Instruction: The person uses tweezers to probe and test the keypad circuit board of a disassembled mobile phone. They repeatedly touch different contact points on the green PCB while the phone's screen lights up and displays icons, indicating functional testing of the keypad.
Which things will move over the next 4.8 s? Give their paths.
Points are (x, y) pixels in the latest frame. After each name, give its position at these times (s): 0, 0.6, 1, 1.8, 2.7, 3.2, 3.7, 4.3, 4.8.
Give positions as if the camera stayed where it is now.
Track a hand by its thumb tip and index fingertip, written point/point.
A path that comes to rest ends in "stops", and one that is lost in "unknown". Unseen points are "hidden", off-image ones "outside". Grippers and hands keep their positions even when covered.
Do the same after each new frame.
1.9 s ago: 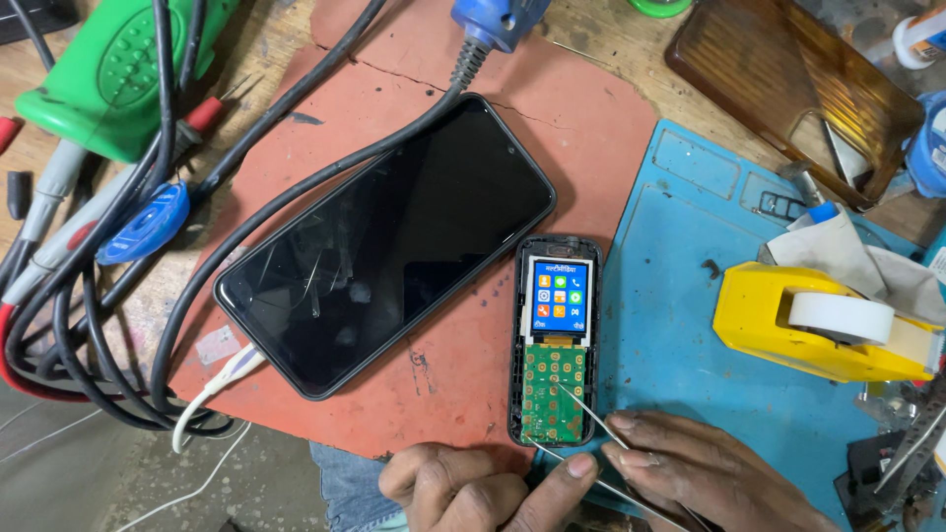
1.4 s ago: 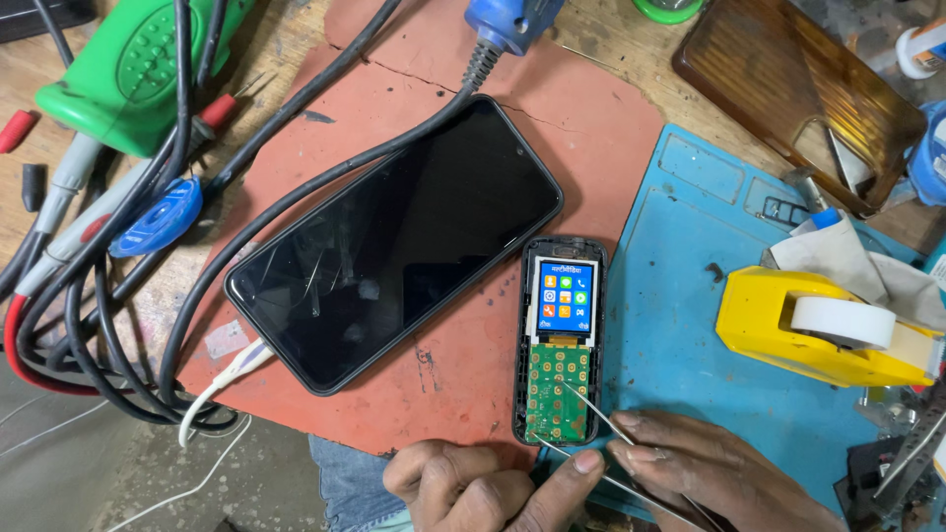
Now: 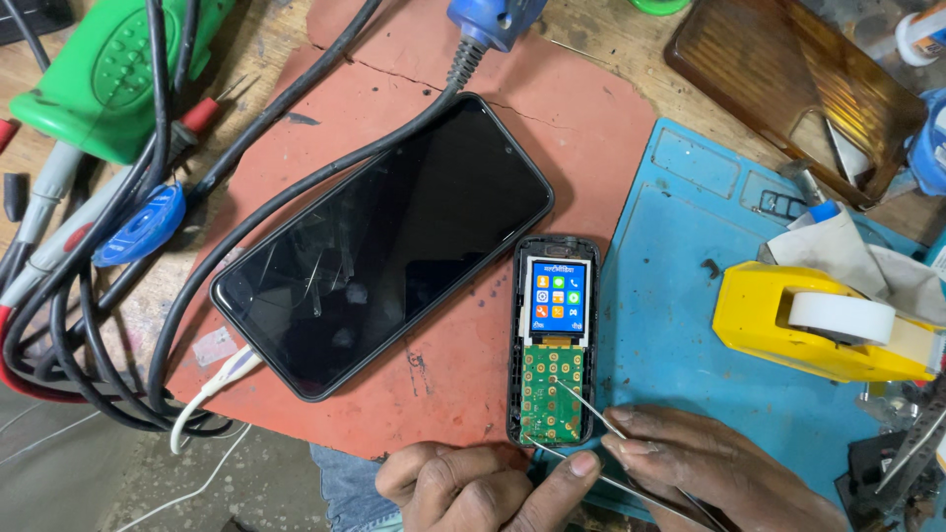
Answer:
disassembled keypad phone: (554, 340) (554, 340) (554, 340) (554, 340) (554, 340) (554, 340) (554, 340) (530, 315) (548, 337)
metal tweezers: (630, 465) (630, 462) (622, 468) (589, 469) (556, 476) (519, 474) (502, 450) (563, 435) (561, 432)
left hand: (564, 473)/(584, 453) (564, 467)/(584, 456) (565, 481)/(586, 459) (569, 470)/(581, 463) (556, 453)/(530, 448) (499, 448)/(494, 452) (462, 395)/(441, 407) (463, 382)/(357, 315) (501, 381)/(433, 355)
right hand: (670, 502)/(636, 445) (648, 497)/(629, 441) (663, 497)/(636, 453) (587, 476)/(596, 454) (571, 499)/(566, 451) (532, 491)/(534, 450) (512, 456)/(525, 438) (543, 440)/(584, 393) (544, 423)/(562, 392)

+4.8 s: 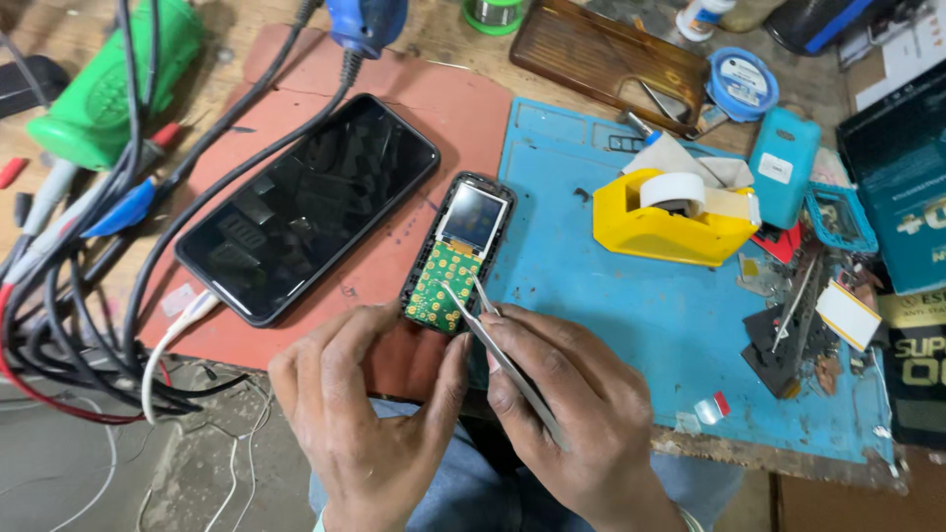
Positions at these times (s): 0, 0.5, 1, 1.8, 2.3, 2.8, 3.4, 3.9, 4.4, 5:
metal tweezers: (506, 359) (474, 328) (521, 426) (542, 461) (534, 429) (536, 429) (545, 436) (550, 449) stops
left hand: (454, 342)/(381, 310) (453, 364)/(463, 328) (513, 417)/(514, 398) (511, 441)/(499, 408) (520, 425)/(516, 407) (517, 420)/(510, 407) (504, 426)/(489, 408) (509, 437)/(498, 422) (513, 439)/(506, 425) (526, 431)/(524, 426)
right hand: (492, 360)/(495, 318) (488, 377)/(481, 339) (545, 440)/(541, 421) (603, 464)/(582, 461) (570, 457)/(576, 425) (568, 453)/(570, 422) (584, 463)/(588, 428) (595, 458)/(589, 431) (596, 469)/(593, 439) (589, 463)/(593, 428)

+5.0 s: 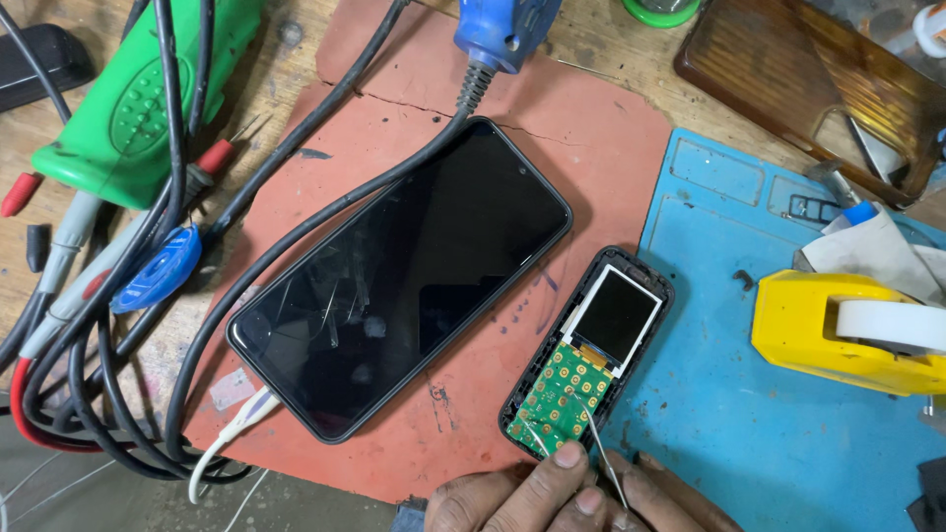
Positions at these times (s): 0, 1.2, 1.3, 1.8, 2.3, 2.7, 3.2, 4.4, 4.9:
metal tweezers: (600, 486) (615, 486) (618, 486) (625, 483) (628, 479) stops
left hand: (586, 497)/(586, 494) (583, 482)/(590, 466) (583, 475)/(596, 464) (583, 478)/(602, 463) (578, 468)/(595, 452) (554, 446)/(602, 457) (560, 449)/(604, 462) (564, 449)/(605, 458) (564, 455)/(599, 462)
right hand: (626, 493)/(635, 458) (632, 496)/(622, 454) (635, 500)/(619, 455) (662, 483)/(644, 462) (668, 459)/(635, 448) (687, 458)/(657, 452) (679, 465)/(645, 458) (677, 466)/(647, 454) (684, 463)/(650, 450)

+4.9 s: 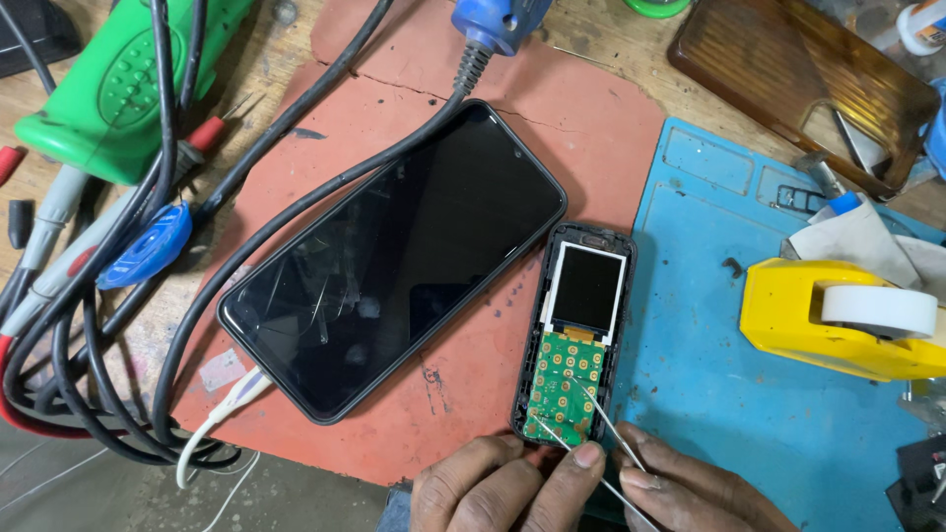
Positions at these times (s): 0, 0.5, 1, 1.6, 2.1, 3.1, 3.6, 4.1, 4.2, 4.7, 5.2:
left hand: (554, 444)/(589, 450) (561, 439)/(594, 434) (571, 438)/(580, 431) (577, 446)/(579, 432) (589, 450)/(588, 431) (550, 445)/(516, 426) (563, 453)/(524, 447) (585, 442)/(551, 445) (585, 444)/(554, 446) (596, 451)/(554, 446) (601, 456)/(548, 446)
right hand: (672, 457)/(638, 445) (659, 452)/(623, 437) (645, 480)/(626, 446) (633, 489)/(629, 447) (630, 491)/(621, 451) (617, 490)/(621, 455) (605, 481)/(613, 454) (616, 479)/(640, 450) (606, 495)/(621, 465) (609, 494)/(621, 465) (607, 489)/(615, 474)

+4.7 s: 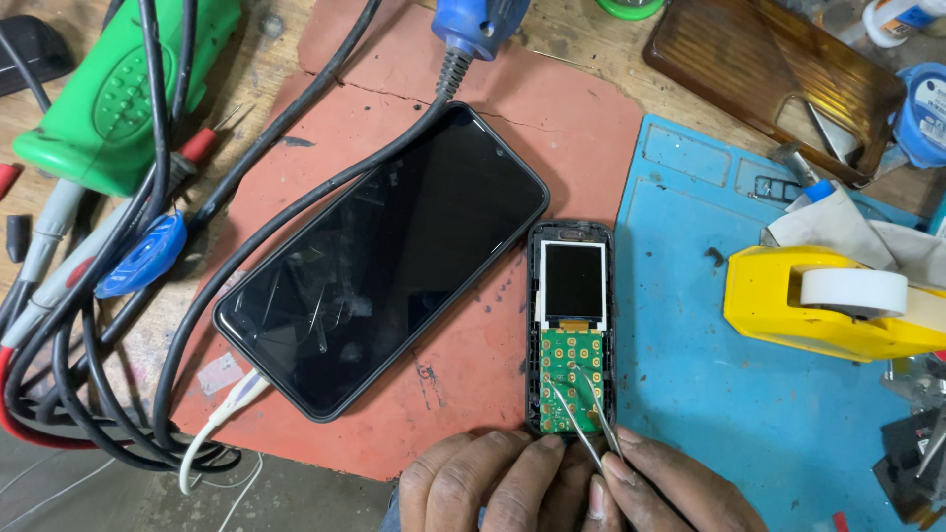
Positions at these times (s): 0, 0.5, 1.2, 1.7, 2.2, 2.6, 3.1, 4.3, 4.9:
disassembled keypad phone: (572, 328) (572, 326) (571, 324) (574, 323) (542, 369) (549, 366) stops
metal tweezers: (609, 457) (608, 452) (643, 439) (636, 439) (621, 476) (628, 475) (626, 472) (632, 474) (630, 466)
left hand: (593, 443)/(552, 440) (598, 448)/(546, 440) (535, 451)/(598, 215) (540, 442)/(635, 219) (615, 453)/(491, 297) (606, 460)/(449, 326) (602, 460)/(510, 465) (597, 470)/(585, 452) (596, 450)/(585, 442)
right hand: (610, 488)/(620, 458) (606, 483)/(614, 466) (632, 462)/(640, 439) (625, 464)/(633, 440) (646, 494)/(650, 445) (639, 504)/(638, 467) (630, 500)/(641, 479) (633, 510)/(644, 474) (647, 504)/(651, 477)

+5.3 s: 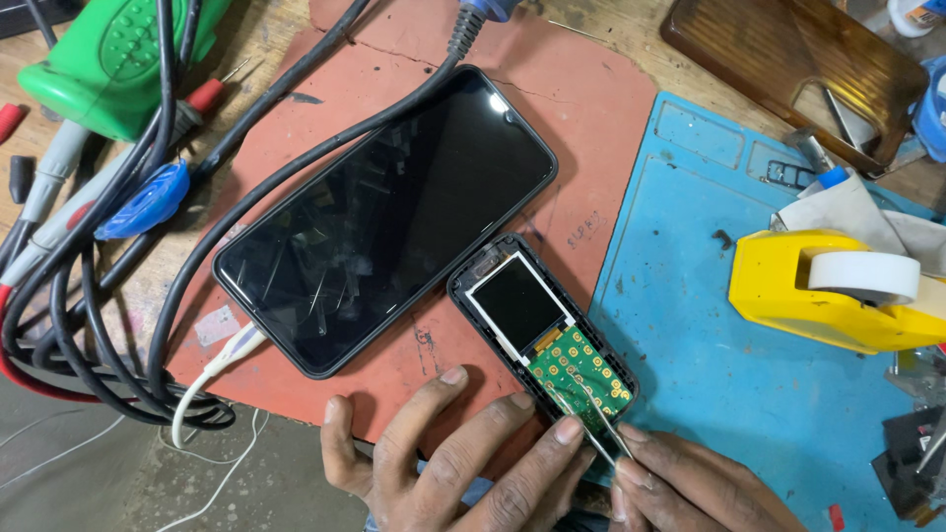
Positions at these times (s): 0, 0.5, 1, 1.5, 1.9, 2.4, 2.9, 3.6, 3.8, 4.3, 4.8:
disassembled keypad phone: (542, 338) (542, 338) (560, 354) (534, 375) (531, 372) (532, 372) stops
metal tweezers: (616, 454) (617, 454) (613, 448) (616, 457) (621, 451) (625, 449) (626, 445) (627, 449) (631, 451) (636, 456) (649, 453)
left hand: (591, 439)/(574, 427) (598, 438)/(557, 402) (578, 456)/(560, 239) (577, 427)/(529, 279) (549, 419)/(512, 327) (554, 418)/(512, 327) (558, 417)/(516, 325) (561, 429)/(515, 322) (561, 429)/(515, 322) (566, 428)/(519, 325) (566, 428)/(524, 329)
right hand: (634, 498)/(637, 460) (629, 486)/(636, 461) (615, 478)/(632, 459) (626, 479)/(633, 468) (621, 479)/(640, 464) (631, 473)/(648, 464) (634, 478)/(649, 462) (633, 496)/(638, 460) (649, 504)/(649, 462) (645, 482)/(652, 449) (648, 484)/(652, 451)

